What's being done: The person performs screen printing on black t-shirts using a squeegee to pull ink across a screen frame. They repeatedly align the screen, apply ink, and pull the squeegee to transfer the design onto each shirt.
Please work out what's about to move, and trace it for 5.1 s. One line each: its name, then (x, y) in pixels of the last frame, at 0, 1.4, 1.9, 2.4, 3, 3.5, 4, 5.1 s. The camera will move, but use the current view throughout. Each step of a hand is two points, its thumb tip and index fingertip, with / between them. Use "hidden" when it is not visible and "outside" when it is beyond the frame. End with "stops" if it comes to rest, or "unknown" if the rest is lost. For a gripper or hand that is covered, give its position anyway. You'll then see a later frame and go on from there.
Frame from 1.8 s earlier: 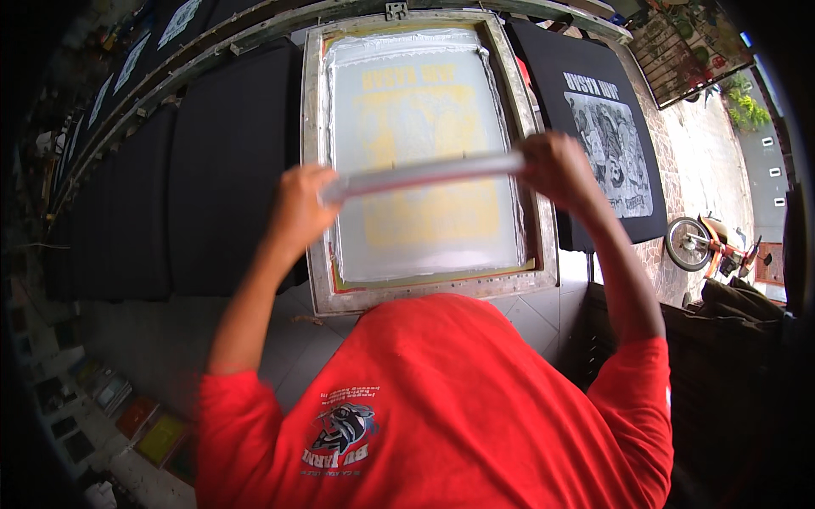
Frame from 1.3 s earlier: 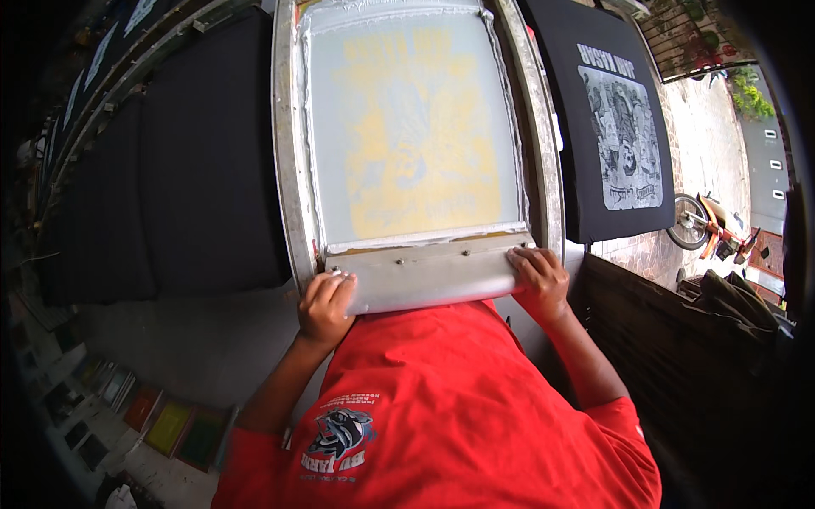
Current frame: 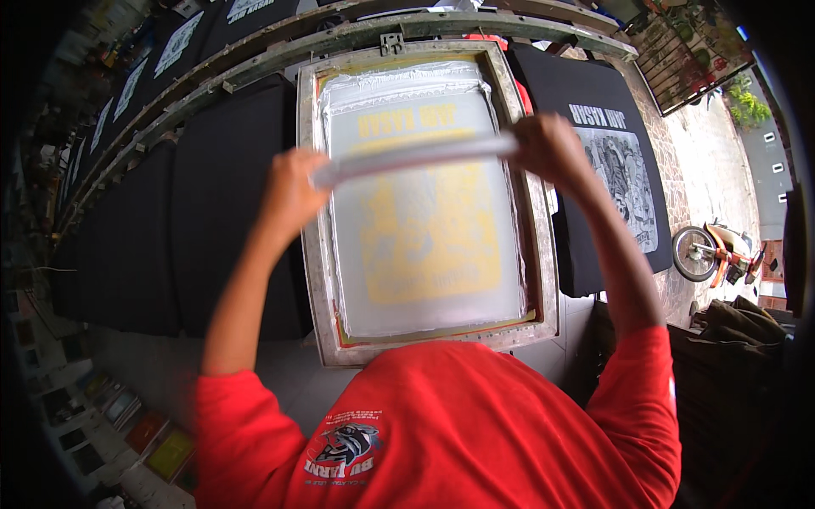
metal squeegee with red blade: (418, 158) (411, 342) (411, 342) (411, 342) (438, 330) (441, 332) (435, 343) (356, 307)
screen printing frame: (422, 193) (422, 193) (422, 193) (422, 193) (430, 200) (426, 200) (419, 202) (351, 205)
left hand: (336, 181)/(330, 163) (416, 418)/(414, 414) (418, 430)/(416, 437) (327, 416)/(318, 414) (297, 330)/(300, 320) (313, 313)/(316, 309) (308, 315)/(314, 316) (278, 290)/(285, 294)
right hand: (510, 156)/(513, 140) (576, 360)/(577, 361) (575, 324)/(573, 326) (570, 326)/(560, 324) (538, 299)/(534, 292) (553, 283)/(543, 290) (557, 284)/(553, 294) (455, 262)/(462, 276)

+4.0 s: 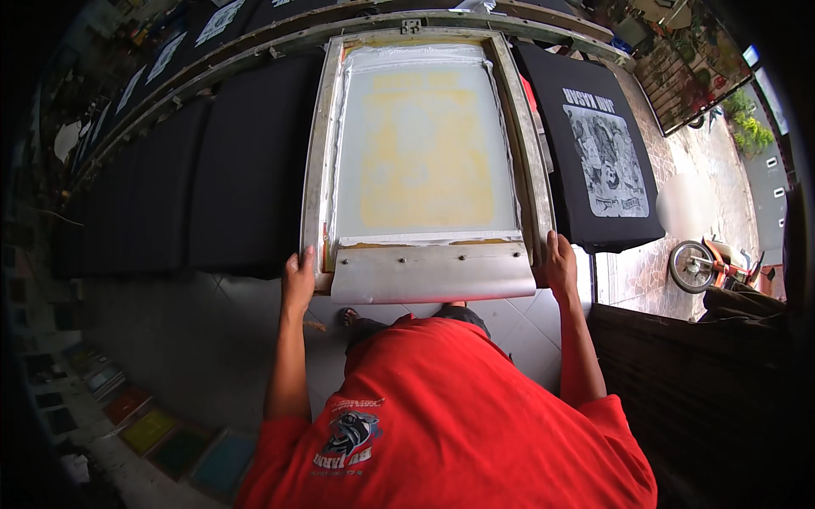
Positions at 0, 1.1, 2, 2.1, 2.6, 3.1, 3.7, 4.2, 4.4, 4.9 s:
metal squeegee with red blade: (432, 272) (356, 254) (361, 248) (363, 248) (373, 243) (373, 243) (358, 247) (346, 236) (346, 229) (345, 119)
screen printing frame: (424, 150) (361, 167) stops
left hand: (308, 247)/(313, 255) (279, 244)/(286, 252) (281, 237)/(286, 242) (277, 237)/(282, 240) (244, 248)/(244, 257) (244, 274)/(246, 279) (281, 245)/(283, 239) (286, 242)/(285, 237) (289, 242)/(280, 224) (304, 136)/(306, 122)
right hand: (551, 231)/(549, 247) (454, 222)/(460, 239) (452, 217)/(456, 233) (447, 218)/(452, 234) (445, 253)/(443, 252) (446, 263)/(446, 250) (412, 267)/(407, 245) (410, 247)/(410, 229) (415, 232)/(413, 216) (410, 119)/(416, 112)

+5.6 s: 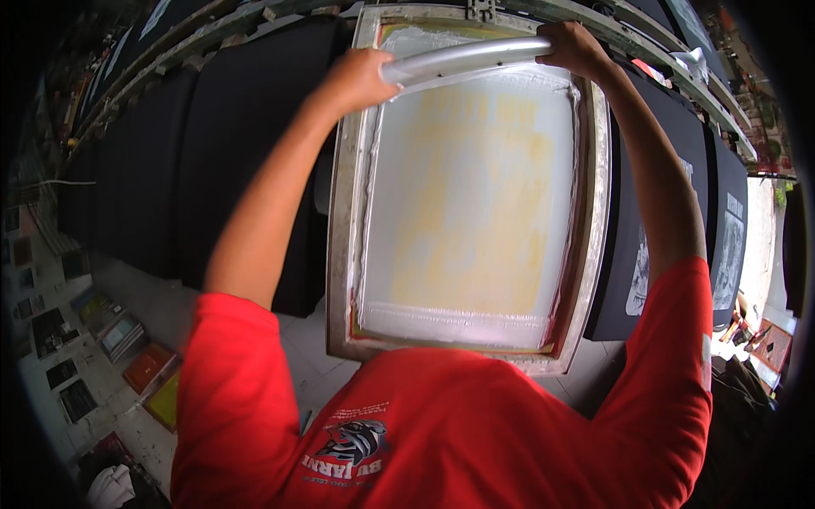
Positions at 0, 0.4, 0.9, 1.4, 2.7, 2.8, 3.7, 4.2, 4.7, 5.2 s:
metal squeegee with red blade: (463, 61) (444, 217) (473, 135) (503, 59) (493, 43) (489, 44) (470, 303) (451, 363) (473, 230) (492, 57)
left hand: (398, 89)/(390, 66) (388, 282)/(373, 270) (390, 184)/(384, 154) (422, 48)/(428, 23) (412, 40)/(417, 17) (410, 48)/(413, 26) (385, 289)/(390, 273) (366, 351)/(380, 337) (380, 239)/(393, 223) (409, 58)/(410, 36)
right hand: (542, 58)/(544, 41) (513, 153)/(509, 144) (562, 106)/(557, 92) (579, 93)/(580, 80) (571, 63)/(569, 52) (569, 71)/(568, 61) (557, 300)/(559, 299) (530, 365)/(530, 358) (551, 266)/(557, 244) (574, 92)/(580, 78)

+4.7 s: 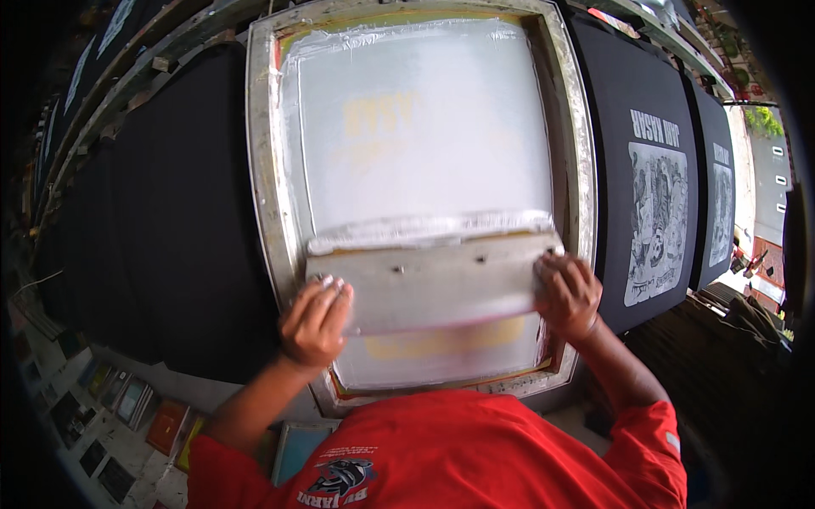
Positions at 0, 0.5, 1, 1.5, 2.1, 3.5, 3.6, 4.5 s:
metal squeegee with red blade: (437, 282) (420, 45) (451, 381) (444, 370) (434, 126) (453, 374) (448, 355) (447, 339)
left hand: (336, 303)/(344, 285) (314, 74)/(310, 46) (350, 388)/(354, 377) (357, 380)/(368, 371) (322, 154)/(330, 127) (364, 383)/(366, 374) (360, 365)/(359, 352) (353, 359)/(360, 344)
right hand: (537, 286)/(541, 262) (534, 68)/(539, 48) (550, 361)/(552, 355) (538, 358)/(536, 348) (539, 124)/(539, 113) (543, 359)/(542, 355) (546, 337)/(549, 333) (540, 333)/(541, 317)

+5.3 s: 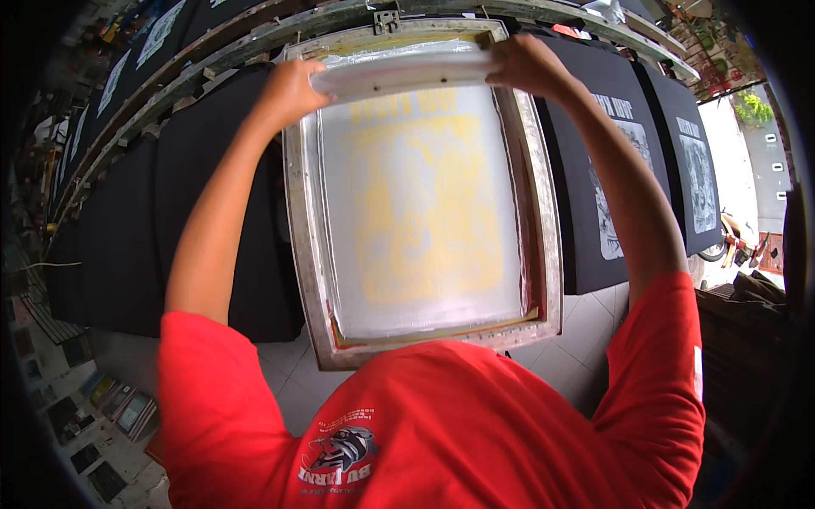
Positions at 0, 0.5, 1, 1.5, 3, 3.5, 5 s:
metal squeegee with red blade: (405, 74) (439, 346) (433, 267) (414, 101) (443, 308) (443, 312) (243, 329)
screen printing frame: (418, 188) (418, 188) (418, 188) (418, 188) (420, 173) (421, 176) (224, 220)
left hand: (331, 99)/(325, 78) (361, 360)/(368, 345) (346, 287)/(357, 269) (338, 120)/(339, 99) (315, 305)/(312, 302) (307, 304)/(311, 304) (172, 311)/(184, 314)
right hand: (494, 81)/(497, 62) (526, 337)/(522, 332) (520, 259)/(514, 245) (490, 95)/(490, 84) (554, 278)/(551, 282) (567, 272)/(561, 285) (333, 316)/(346, 321)

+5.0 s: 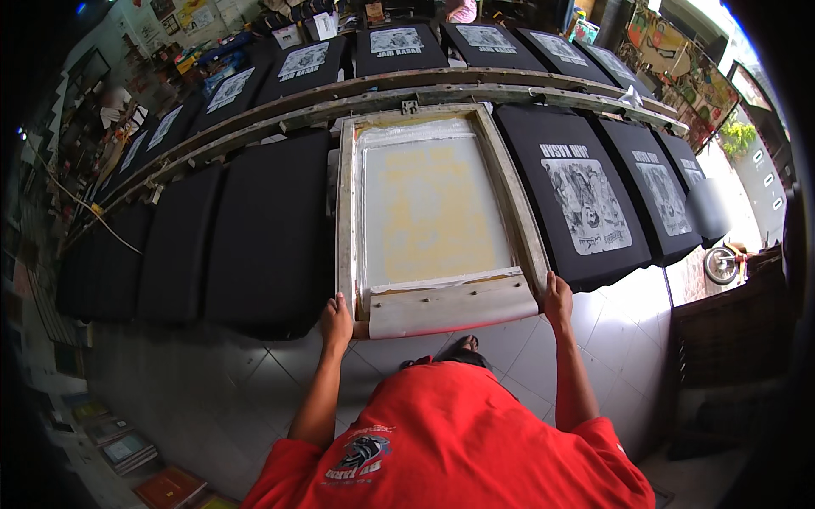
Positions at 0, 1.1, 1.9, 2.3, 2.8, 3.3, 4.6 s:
metal squeegee with red blade: (450, 305) (447, 310) (448, 255) (421, 126) (433, 198) (446, 286) (427, 163)
left hand: (338, 293)/(340, 306) (371, 335)/(350, 309) (384, 266)/(386, 255) (377, 138)/(379, 123) (378, 212)/(379, 200) (382, 299)/(385, 285) (376, 179)/(381, 163)
right hand: (550, 272)/(547, 287) (499, 336)/(502, 307) (508, 251)/(514, 248) (469, 126)/(466, 119) (490, 192)/(490, 186) (511, 272)/(513, 272) (478, 163)/(474, 150)

